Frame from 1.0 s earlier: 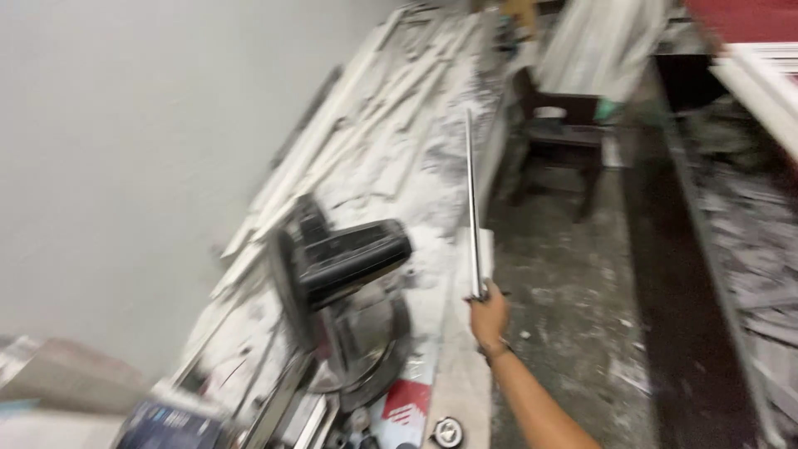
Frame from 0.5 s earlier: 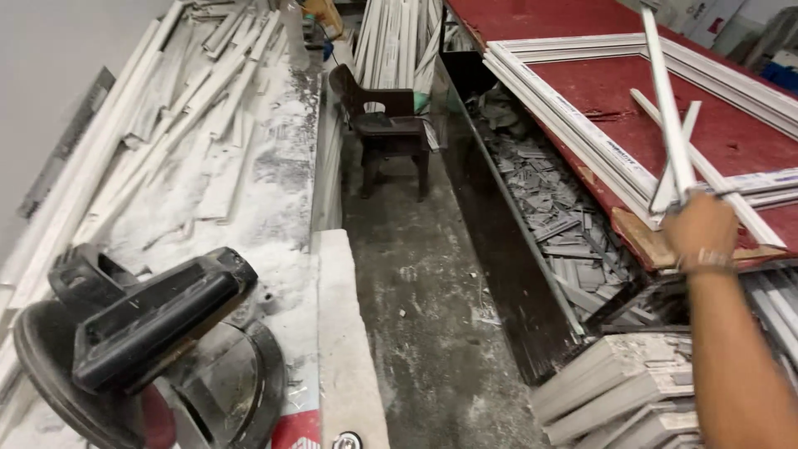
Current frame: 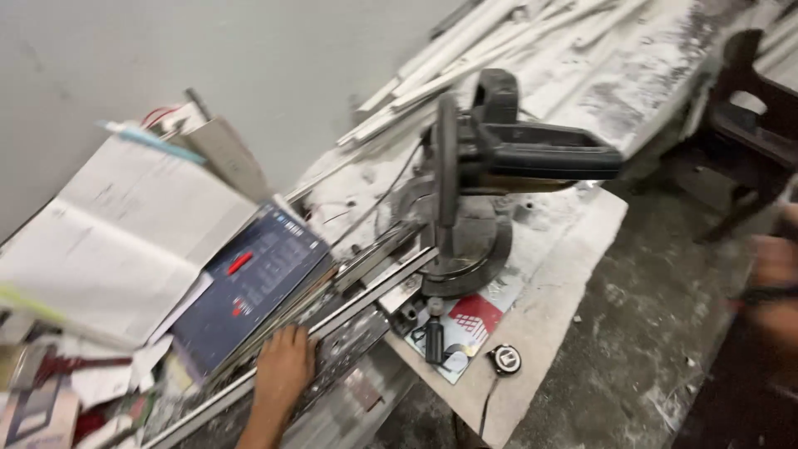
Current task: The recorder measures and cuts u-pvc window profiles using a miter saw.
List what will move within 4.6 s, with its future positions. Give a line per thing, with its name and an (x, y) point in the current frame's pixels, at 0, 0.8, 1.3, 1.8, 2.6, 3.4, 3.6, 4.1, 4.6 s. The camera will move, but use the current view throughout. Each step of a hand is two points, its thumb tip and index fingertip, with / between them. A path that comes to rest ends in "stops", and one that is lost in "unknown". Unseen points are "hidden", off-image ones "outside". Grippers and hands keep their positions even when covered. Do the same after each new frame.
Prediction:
long white uPVC profile strip: (303, 339) (229, 389) (239, 383) (227, 386) (226, 394) (228, 390) stops
black miter saw: (480, 181) (445, 180) (442, 186) (434, 200) (428, 201) (423, 208) (421, 212) (417, 214) (424, 216)
black marker with red tip: hidden (491, 152) (488, 168) (477, 213) (479, 223) (471, 248) (467, 258) (465, 265) (466, 272)
left hand: (316, 342)/(303, 333) (344, 307)/(324, 301) (347, 302)/(323, 298) (352, 300)/(323, 294) (352, 300)/(323, 294) (345, 302)/(323, 294) (348, 303)/(323, 294) stops

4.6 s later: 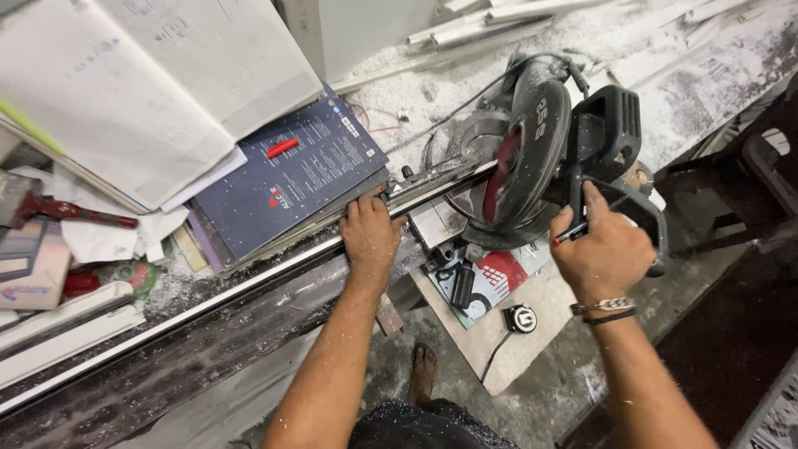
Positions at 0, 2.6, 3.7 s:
long white uPVC profile strip: (256, 279) hidden (360, 275)
black miter saw: (542, 160) (563, 141) (563, 141)
black marker with red tip: (571, 233) (773, 430) (535, 339)
round black and silver tape measure: (521, 319) (521, 319) (510, 337)
right hand: (574, 207)/(592, 182) (765, 406)/(757, 410) (504, 344)/(519, 322)

